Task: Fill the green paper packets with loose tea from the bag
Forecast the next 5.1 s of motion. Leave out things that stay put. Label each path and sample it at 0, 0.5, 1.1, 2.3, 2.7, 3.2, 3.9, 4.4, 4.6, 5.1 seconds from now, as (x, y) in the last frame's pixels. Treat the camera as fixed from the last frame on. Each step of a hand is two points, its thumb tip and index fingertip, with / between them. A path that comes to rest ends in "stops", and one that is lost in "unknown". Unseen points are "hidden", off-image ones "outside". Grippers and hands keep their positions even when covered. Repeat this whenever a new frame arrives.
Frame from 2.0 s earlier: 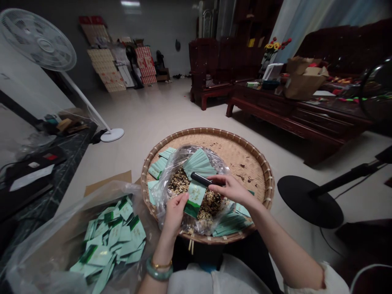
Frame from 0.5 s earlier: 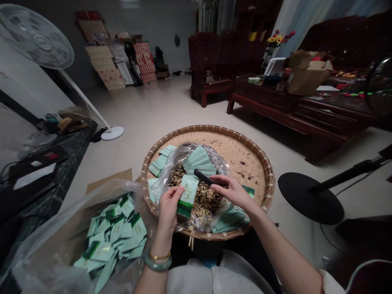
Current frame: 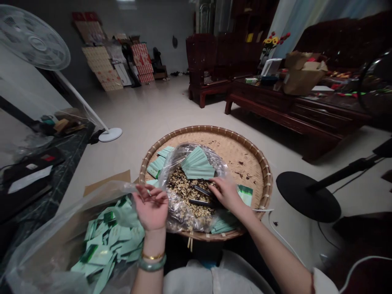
black handheld heat sealer: (204, 198) (210, 201) (210, 201) (210, 201) (210, 201) (210, 201) (210, 201) (210, 201) (210, 201) (216, 185)
green paper tea packet: hidden hidden (198, 176) (198, 183) (207, 172) (203, 179) (206, 190) (199, 196) (189, 193) (179, 188)
left hand: (134, 188)/(137, 187) (169, 185)/(174, 185) (178, 186)/(181, 186) (200, 185)/(197, 183) (196, 177)/(192, 170) (193, 185)/(191, 187) (193, 193)/(192, 196) (194, 204)/(199, 187) (191, 198)/(189, 186) (185, 195)/(176, 182)
right hand: (209, 186)/(206, 181) (210, 178)/(209, 176) (212, 175)/(209, 176) (212, 175)/(211, 177) (224, 176)/(221, 176) (217, 180)/(216, 181) (214, 188)/(206, 189) (203, 194)/(199, 203) (217, 185)/(210, 197) (204, 207)/(194, 187)

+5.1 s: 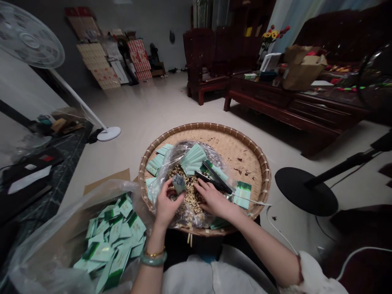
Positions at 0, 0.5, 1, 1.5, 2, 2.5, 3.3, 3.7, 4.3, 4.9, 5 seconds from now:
black handheld heat sealer: (215, 181) (221, 192) (221, 192) (221, 192) (221, 192) (221, 192) (221, 192) (221, 192) (221, 192) (214, 187) (213, 187)
green paper tea packet: (178, 185) (176, 184) (185, 186) (190, 188) (190, 187) (190, 188) (189, 188) (192, 185) (197, 189) (194, 195) (194, 195)
left hand: (185, 192)/(175, 179) (182, 191)/(173, 179) (187, 193)/(180, 178) (192, 191)/(191, 177) (192, 191)/(189, 178) (191, 193)/(190, 179) (191, 193)/(187, 178) (188, 189)/(187, 183) (197, 202)/(196, 194) (196, 190)/(195, 188) (199, 194)/(196, 188)
right hand: (203, 204)/(193, 184) (199, 210)/(189, 202) (202, 191)/(198, 187) (199, 183)/(193, 179) (198, 181)/(188, 180) (195, 179)/(189, 176) (197, 187)/(196, 189) (204, 176)/(203, 180) (205, 184)/(211, 187) (194, 185)/(204, 192) (194, 186)/(203, 193)

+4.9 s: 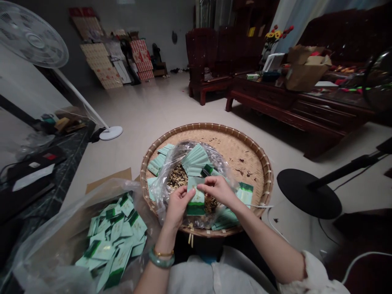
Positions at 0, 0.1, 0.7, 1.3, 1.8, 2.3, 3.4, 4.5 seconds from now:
black handheld heat sealer: (216, 189) (215, 188) (210, 185) (206, 182) (203, 181) (203, 183) (201, 186) (211, 182)
green paper tea packet: (196, 196) (195, 195) (191, 193) (193, 196) (193, 198) (193, 201) (194, 204) (179, 191)
left hand: (198, 191)/(197, 188) (201, 195)/(198, 189) (200, 194)/(197, 191) (202, 196)/(197, 195) (196, 189)/(196, 186) (196, 190)/(196, 194) (198, 190)/(196, 197) (174, 181)/(174, 181)
right hand: (196, 186)/(205, 193) (195, 186)/(205, 193) (214, 192)/(212, 177) (214, 189)/(209, 182) (209, 188)/(206, 184) (212, 191)/(207, 183) (202, 191)/(199, 187) (211, 189)/(211, 183)

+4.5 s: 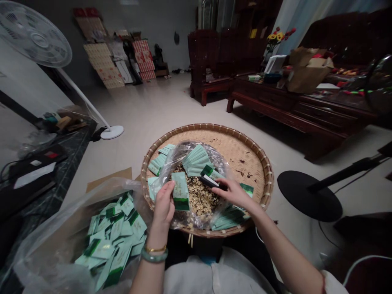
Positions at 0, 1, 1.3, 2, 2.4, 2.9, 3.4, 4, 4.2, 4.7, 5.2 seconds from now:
black handheld heat sealer: (212, 182) (214, 188) stops
green paper tea packet: (180, 191) (190, 184) (180, 183) hidden hidden hidden hidden hidden hidden hidden hidden
green paper tea packet: (212, 172) (212, 172) (213, 175) (204, 187) (199, 186) (193, 186) (197, 188) (197, 190) (192, 191) (187, 184) (185, 184)
left hand: (175, 180)/(175, 181) (181, 184)/(184, 182) (181, 186)/(179, 184) (199, 192)/(199, 187) (197, 190)/(198, 191) (190, 188)/(191, 186) (192, 191)/(195, 191) (194, 198)/(198, 180) (192, 197)/(195, 183) (188, 192)/(184, 179) (189, 192)/(182, 178)
right hand: (212, 190)/(212, 183) (204, 181)/(203, 181) (212, 179)/(209, 181) (212, 182)/(207, 177) (212, 182)/(207, 171) (209, 184)/(204, 186) (203, 190)/(200, 192) (202, 190)/(195, 194) (211, 183)/(203, 187) (205, 205)/(198, 199) (199, 209)/(192, 204)

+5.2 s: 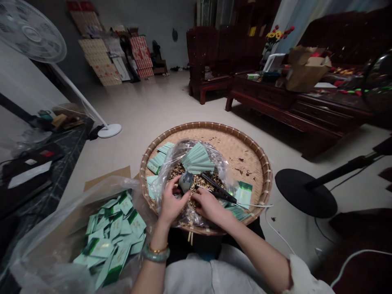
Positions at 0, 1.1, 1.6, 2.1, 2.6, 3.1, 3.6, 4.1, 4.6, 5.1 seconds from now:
green paper tea packet: (185, 182) (189, 186) (187, 186) (187, 184) (186, 183) (190, 183) (188, 188) stops
left hand: (189, 190)/(182, 176) (190, 193)/(189, 176) (188, 193)/(186, 177) (187, 192)/(185, 176) (188, 191)/(185, 176) (191, 191)/(190, 175) stops
right hand: (198, 207)/(191, 202) (206, 182)/(193, 179) (210, 169)/(201, 163) (212, 179)/(206, 172) (211, 173)/(209, 170) (202, 175)/(201, 169) (200, 184)/(194, 184) (196, 185)/(188, 178) (196, 184)/(192, 180) (193, 187)/(188, 185)

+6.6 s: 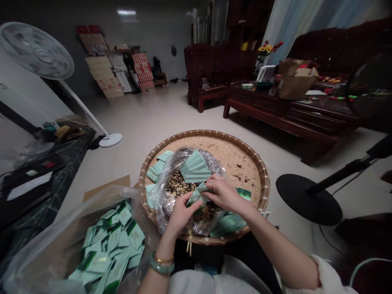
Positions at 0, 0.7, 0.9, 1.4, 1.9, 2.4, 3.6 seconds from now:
green paper tea packet: (197, 195) (196, 203) (196, 198) (196, 199) (193, 196) (194, 205) (189, 209)
left hand: (202, 201)/(202, 194) (194, 193)/(197, 195) (202, 204)/(200, 201) (198, 201)/(199, 197) (197, 201)/(197, 195) (190, 194)/(196, 197) (196, 207)/(195, 202)
right hand: (202, 192)/(204, 198) (200, 193)/(202, 198) (203, 190)/(202, 194) (201, 188)/(201, 194) (200, 190)/(199, 192) (194, 187)/(206, 196) (196, 209)/(196, 211)

